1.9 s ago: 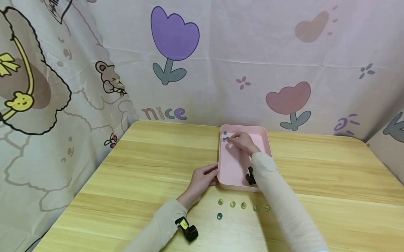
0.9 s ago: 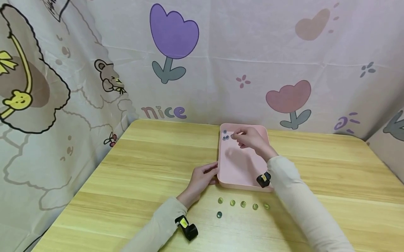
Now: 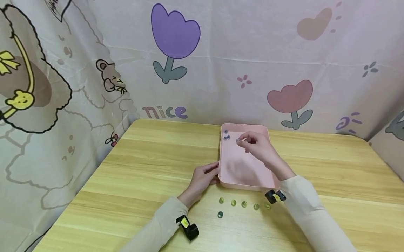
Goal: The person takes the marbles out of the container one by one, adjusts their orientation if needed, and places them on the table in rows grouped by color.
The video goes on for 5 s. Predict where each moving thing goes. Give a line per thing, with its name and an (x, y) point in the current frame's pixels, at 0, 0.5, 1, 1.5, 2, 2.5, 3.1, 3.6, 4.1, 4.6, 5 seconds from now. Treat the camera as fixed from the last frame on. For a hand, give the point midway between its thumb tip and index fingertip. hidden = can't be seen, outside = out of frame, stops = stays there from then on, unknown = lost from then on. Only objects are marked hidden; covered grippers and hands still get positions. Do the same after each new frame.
blue glass marble: (238, 141) (240, 155) (243, 161) (241, 176) (244, 188) (237, 204) (233, 217) stops
right hand: (235, 143) (237, 158) (240, 166) (238, 181) (240, 192) (233, 209) (229, 224) stops

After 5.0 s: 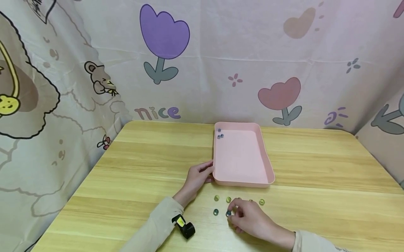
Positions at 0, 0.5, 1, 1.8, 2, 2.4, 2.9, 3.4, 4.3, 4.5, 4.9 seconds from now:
right hand: (224, 219) (225, 220) (230, 223) (239, 185) (239, 174) (241, 155) (237, 140) (231, 131) (222, 133) (220, 135) (217, 137)

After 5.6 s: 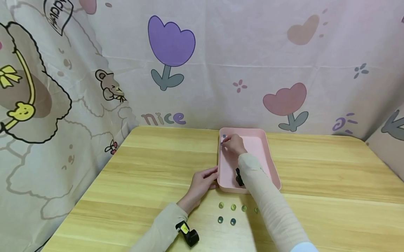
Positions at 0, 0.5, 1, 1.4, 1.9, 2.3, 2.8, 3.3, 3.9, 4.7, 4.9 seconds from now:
blue glass marble: (223, 143) (223, 144) (227, 139) (231, 135) (233, 135) (233, 137) (237, 147) (245, 158) (247, 168) (247, 191) (247, 192)
right hand: (219, 145) (221, 144) (224, 139) (227, 136) (230, 136) (229, 139) (234, 149) (241, 161) (244, 172) (243, 195) (243, 197)

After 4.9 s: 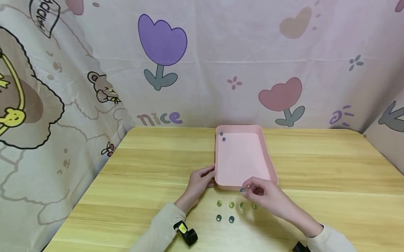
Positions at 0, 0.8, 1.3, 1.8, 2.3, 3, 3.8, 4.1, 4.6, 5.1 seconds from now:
blue glass marble: (243, 190) (247, 217) (245, 221) stops
right hand: (240, 195) (243, 222) (240, 227) (239, 226) (239, 226) (239, 226) (244, 226) (245, 220) (245, 201) (248, 170)

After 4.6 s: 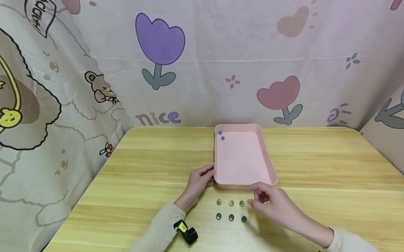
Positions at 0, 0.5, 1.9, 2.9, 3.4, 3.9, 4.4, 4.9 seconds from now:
blue glass marble: (223, 139) (223, 139) (223, 139) (223, 139) (223, 137) (223, 135) (223, 134) (222, 128)
right hand: (244, 199) (247, 169) (236, 127) (222, 136) (217, 136) (220, 138) (221, 136) (218, 129)

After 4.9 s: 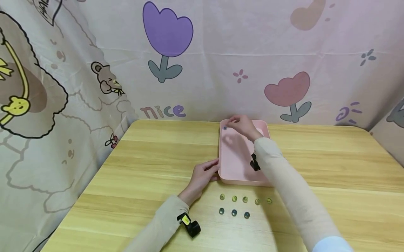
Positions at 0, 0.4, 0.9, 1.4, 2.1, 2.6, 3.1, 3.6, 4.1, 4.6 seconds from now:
blue glass marble: (229, 124) (231, 122) (236, 126) (240, 141) (244, 151) (247, 161) (252, 170) (256, 180) (262, 190) (262, 208)
right hand: (223, 124) (227, 123) (232, 128) (237, 144) (240, 155) (244, 165) (248, 173) (252, 183) (258, 194) (258, 215)

